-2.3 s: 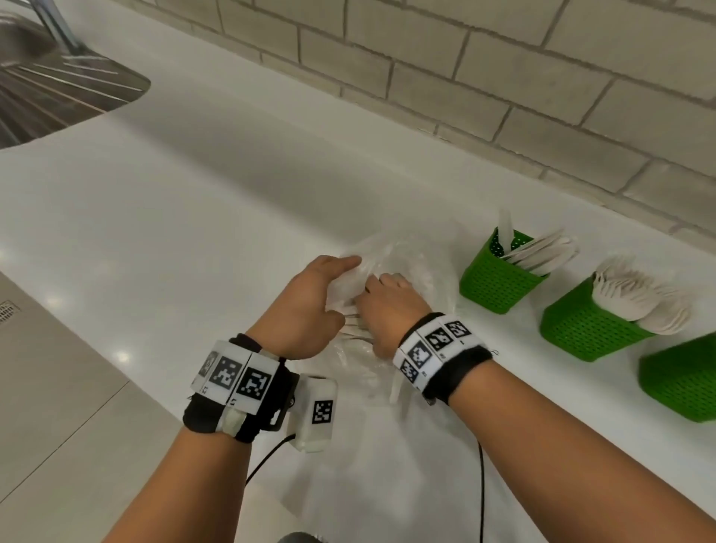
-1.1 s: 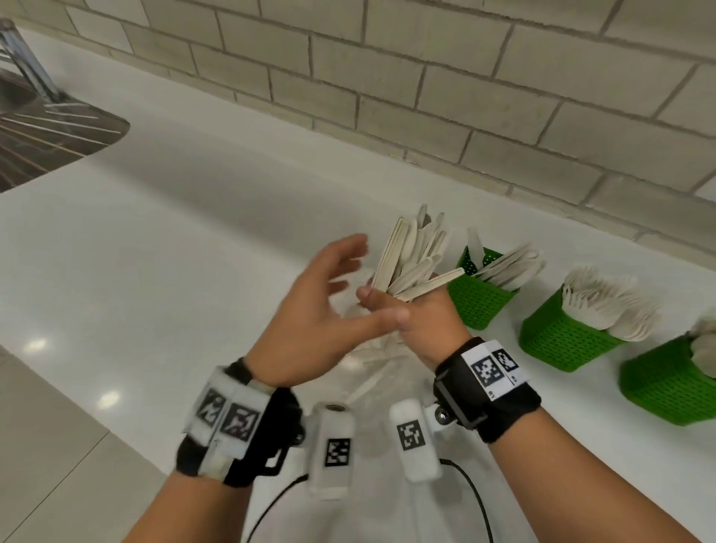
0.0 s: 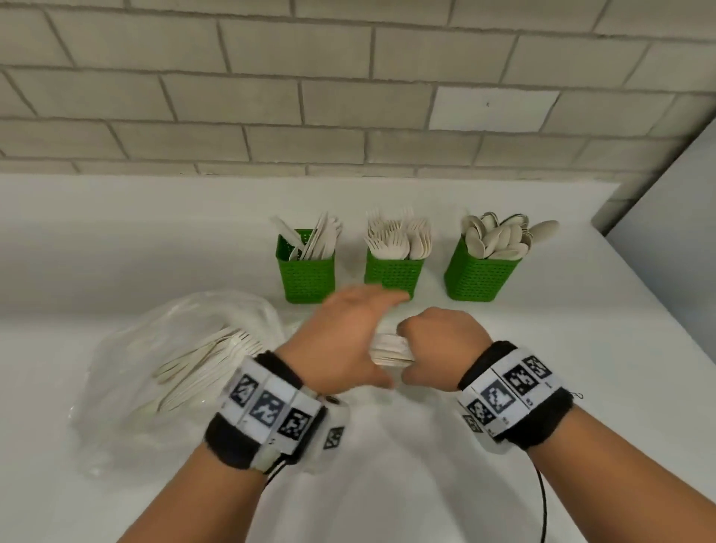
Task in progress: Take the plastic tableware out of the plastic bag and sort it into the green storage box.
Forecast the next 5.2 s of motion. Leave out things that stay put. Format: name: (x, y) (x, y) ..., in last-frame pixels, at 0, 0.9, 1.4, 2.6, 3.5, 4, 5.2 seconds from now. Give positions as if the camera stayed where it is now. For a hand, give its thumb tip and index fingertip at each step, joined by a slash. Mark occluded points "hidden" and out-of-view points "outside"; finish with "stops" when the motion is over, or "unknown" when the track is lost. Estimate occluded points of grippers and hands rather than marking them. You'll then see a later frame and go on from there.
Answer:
bunch of mixed plastic cutlery: (389, 350) (343, 330) (341, 330) (345, 318) (348, 316) (340, 318) (341, 324)
few white plastic spoons: hidden (393, 307) (375, 304) (480, 246) hidden hidden hidden
white plastic spoon: hidden hidden hidden (356, 291) (360, 290) (371, 295) (498, 217)
left hand: (397, 382)/(409, 299) (376, 333)/(383, 328) (372, 334)/(377, 323) (373, 320)/(381, 317) (377, 321)/(387, 314) (376, 314)/(384, 306) (360, 309)/(372, 303)
right hand: (400, 363)/(403, 340) (381, 308)/(381, 317) (370, 312)/(376, 324) (474, 247)/(471, 246) (484, 244)/(493, 212) (379, 273)/(382, 269) (513, 187)/(513, 179)

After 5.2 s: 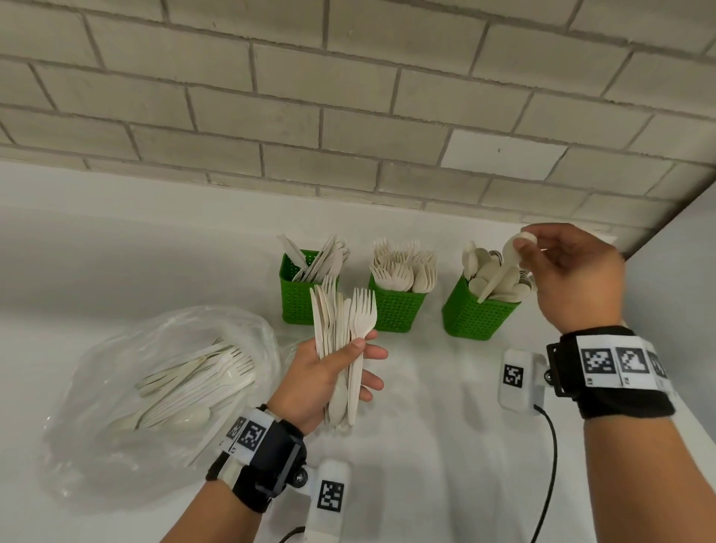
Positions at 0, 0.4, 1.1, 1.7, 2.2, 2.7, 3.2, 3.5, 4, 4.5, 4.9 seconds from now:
bunch of mixed plastic cutlery: (340, 353) (346, 350) (351, 339) (343, 341) (343, 343) (329, 341) (337, 341) (341, 343) (330, 344) (329, 330) (326, 329)
white plastic spoon: (506, 263) (522, 248) (492, 264) hidden hidden hidden hidden hidden hidden hidden hidden
pair of white plastic forks: (359, 341) (366, 342) (371, 327) (388, 327) (408, 315) (435, 255) (406, 268) hidden hidden hidden hidden
white plastic fork: hidden hidden hidden hidden hidden hidden hidden hidden (371, 285) (395, 302) (387, 301)
white plastic spoon: hidden hidden hidden hidden hidden hidden hidden hidden (381, 320) (376, 346) (368, 359)
left hand: (360, 340)/(373, 334) (368, 341)/(381, 335) (376, 327)/(389, 321) (374, 333)/(390, 331) (366, 341)/(378, 339) (355, 328)/(367, 323) (366, 327)/(380, 323) (371, 330)/(385, 328) (355, 328)/(371, 335) (351, 333)/(362, 336) (348, 335)/(358, 344)
right hand: (523, 237)/(524, 228) (546, 226)/(542, 221) (503, 266)/(499, 251) (406, 288)/(401, 275) (434, 277)/(436, 282) (451, 245)/(456, 247) (413, 267)/(409, 241) (351, 296)/(353, 301) (399, 284)/(398, 284) (396, 326)/(402, 312) (372, 354)/(405, 345)

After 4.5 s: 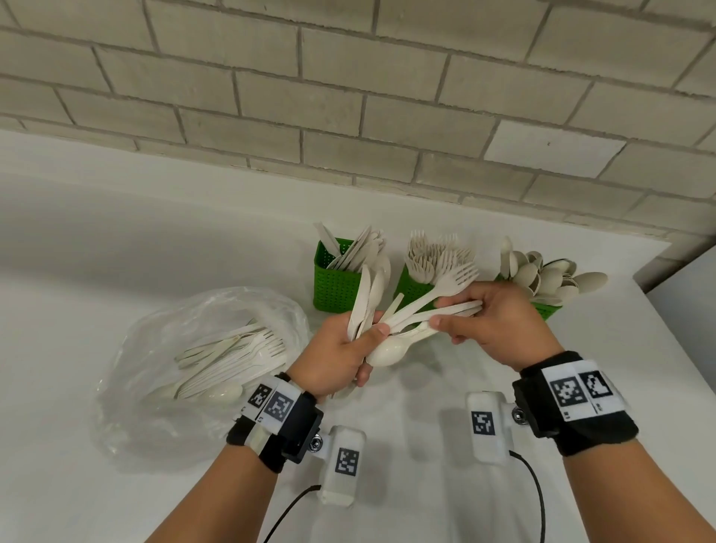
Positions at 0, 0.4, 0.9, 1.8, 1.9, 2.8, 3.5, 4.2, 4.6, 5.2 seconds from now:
bunch of mixed plastic cutlery: (362, 319) (359, 319) (332, 306) (336, 285) (344, 275) (456, 240) (399, 242) (251, 239) (244, 252) (265, 252)
white plastic fork: (431, 296) (422, 294) (397, 288) (405, 310) (393, 318) hidden hidden hidden hidden hidden
white plastic spoon: (408, 339) (400, 351) (419, 332) (440, 290) (424, 296) (535, 276) (466, 277) (471, 257) (379, 219) (429, 148)
white plastic knife: hidden hidden hidden (425, 293) (408, 298) (514, 271) (438, 296) (329, 199) (320, 203) (390, 181)
white plastic knife: hidden hidden hidden hidden hidden hidden hidden (431, 290) (353, 250) hidden
left hand: (384, 324)/(395, 328) (381, 326)/(390, 335) (349, 307)/(354, 330) (371, 294)/(373, 293) (388, 289)/(383, 288) (456, 251)/(444, 265) (419, 256)/(415, 280) (297, 245)/(289, 243) (291, 251)/(284, 248) (297, 252)/(307, 249)
right hand: (431, 320)/(437, 307) (405, 346)/(437, 340) (424, 351)/(443, 391) (401, 326)/(406, 337) (394, 333)/(400, 347) (516, 300)/(488, 313) (454, 306)/(426, 324) (437, 277)/(424, 277) (355, 236)/(368, 242) (393, 170)/(398, 187)

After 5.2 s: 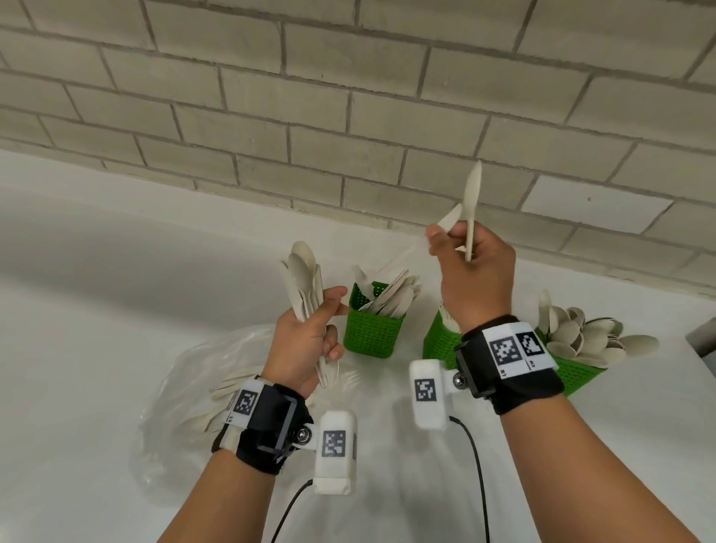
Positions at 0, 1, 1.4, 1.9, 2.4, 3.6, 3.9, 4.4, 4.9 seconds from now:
bunch of mixed plastic cutlery: (305, 293) (439, 343) (436, 344) (433, 347) (408, 339) (420, 344) (438, 339) (438, 339) (427, 330)
white plastic spoon: (471, 207) (633, 315) (580, 318) hidden hidden hidden hidden hidden hidden
white plastic spoon: hidden hidden hidden (442, 330) (419, 325) (449, 356) (452, 346) (467, 354) (632, 308)
left hand: (336, 296)/(344, 293) (464, 334)/(480, 349) (459, 331)/(479, 349) (457, 346)/(471, 358) (426, 343)/(441, 355) (436, 351)/(420, 390) (438, 355)/(439, 360) (443, 358)/(449, 373) (436, 354)/(453, 377)
right hand: (434, 225)/(438, 241) (613, 326)/(643, 291) (575, 337)/(575, 317) (498, 325)/(495, 319) (435, 385)/(435, 392) (465, 339)/(460, 318) (461, 322)/(443, 325) (497, 338)/(481, 326) (708, 296)/(684, 260)

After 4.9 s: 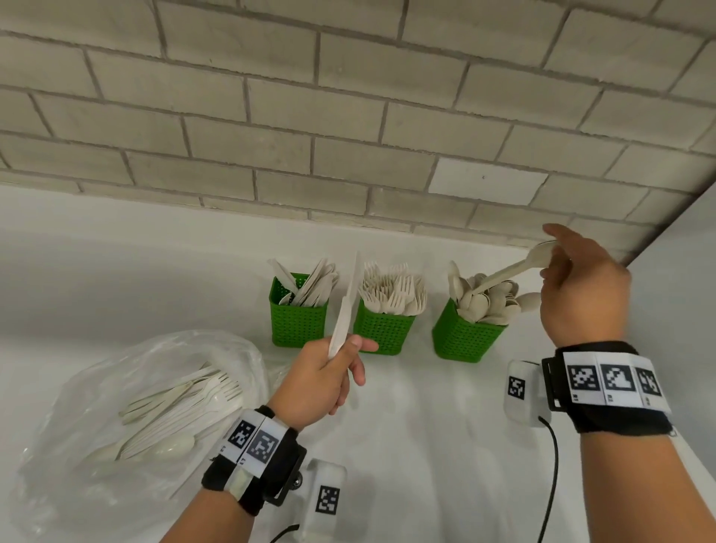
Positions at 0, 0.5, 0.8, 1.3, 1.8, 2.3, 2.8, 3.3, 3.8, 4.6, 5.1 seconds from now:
clear plastic bag: (140, 433) (140, 433) (140, 433) (140, 433) (140, 433) (140, 433) (140, 433) (168, 422) (175, 382) (195, 382) (182, 398)
bunch of mixed plastic cutlery: (345, 313) (349, 315) (346, 315) (347, 314) (362, 316) (339, 341) (312, 268) hidden hidden hidden hidden
white plastic spoon: (515, 269) (495, 272) (488, 275) hidden hidden hidden hidden hidden hidden hidden hidden
bunch of plastic cutlery, mostly forks: (177, 412) (177, 412) (177, 412) (177, 412) (177, 412) (177, 412) (177, 412) (177, 412) (175, 425) (167, 419) (193, 394)
left hand: (354, 335)/(373, 355) (359, 335)/(380, 352) (357, 332)/(379, 348) (362, 328)/(386, 348) (375, 336)/(397, 363) (332, 305)/(378, 341) (225, 335)/(226, 331) (121, 466)/(107, 396) (94, 447)/(112, 378) (112, 442)/(126, 367) (90, 447)/(117, 373)
right hand: (565, 251)/(548, 223) (525, 267)/(491, 243) (507, 269)/(476, 240) (437, 275)/(441, 255) (377, 275)/(367, 267) (342, 320)/(343, 314) (322, 241)/(320, 232) (188, 347)/(162, 350) (195, 441)/(168, 412) (175, 447)/(177, 431) (213, 411)/(202, 393)

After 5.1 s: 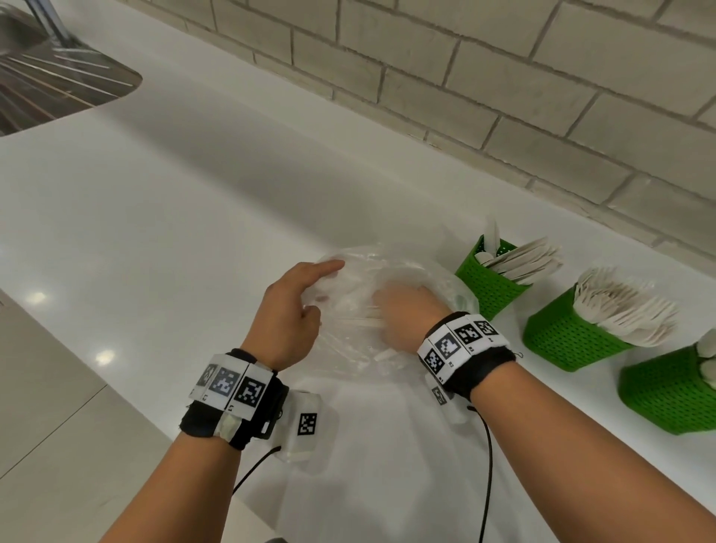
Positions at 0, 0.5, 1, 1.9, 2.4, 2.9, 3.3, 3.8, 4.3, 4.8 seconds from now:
bunch of plastic cutlery, mostly forks: (375, 308) (392, 287) (488, 232) (596, 314) (591, 331) (592, 389) (568, 475) (561, 413) (578, 436) (569, 417)
left hand: (306, 311)/(343, 264) (288, 310)/(332, 267) (289, 316)/(332, 273) (428, 299)/(417, 306) (551, 323)/(557, 329) (587, 386)/(601, 347) (512, 398)/(613, 390) (512, 373)/(519, 367) (533, 405)/(573, 362) (527, 388)/(534, 380)
right hand: (383, 330)/(378, 311) (373, 303)/(384, 303) (496, 189)/(489, 198) (612, 275)/(609, 277) (562, 303)/(553, 304) (566, 344)/(544, 336) (515, 411)/(516, 369) (573, 392)/(576, 380) (566, 368)/(608, 416) (612, 369)/(586, 387)

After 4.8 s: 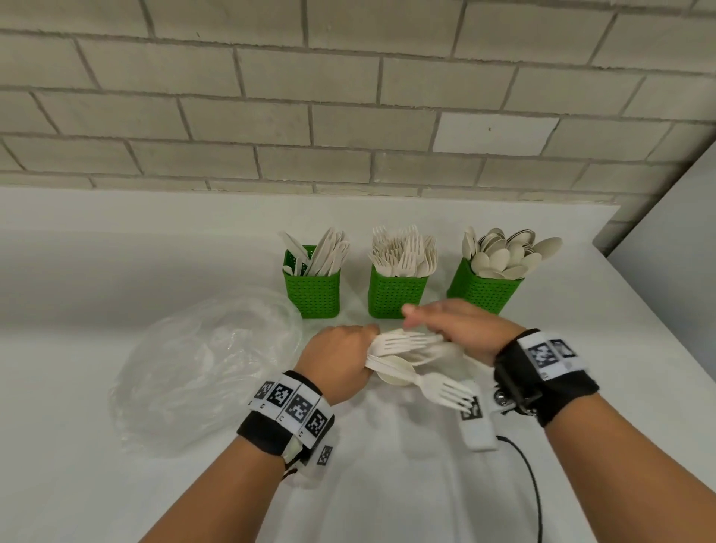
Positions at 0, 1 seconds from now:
bunch of plastic cutlery, mostly forks: (405, 358) (349, 320)
left hand: (372, 355)/(375, 345) (380, 333)/(386, 343)
right hand: (403, 307)/(406, 328) (389, 337)/(380, 320)

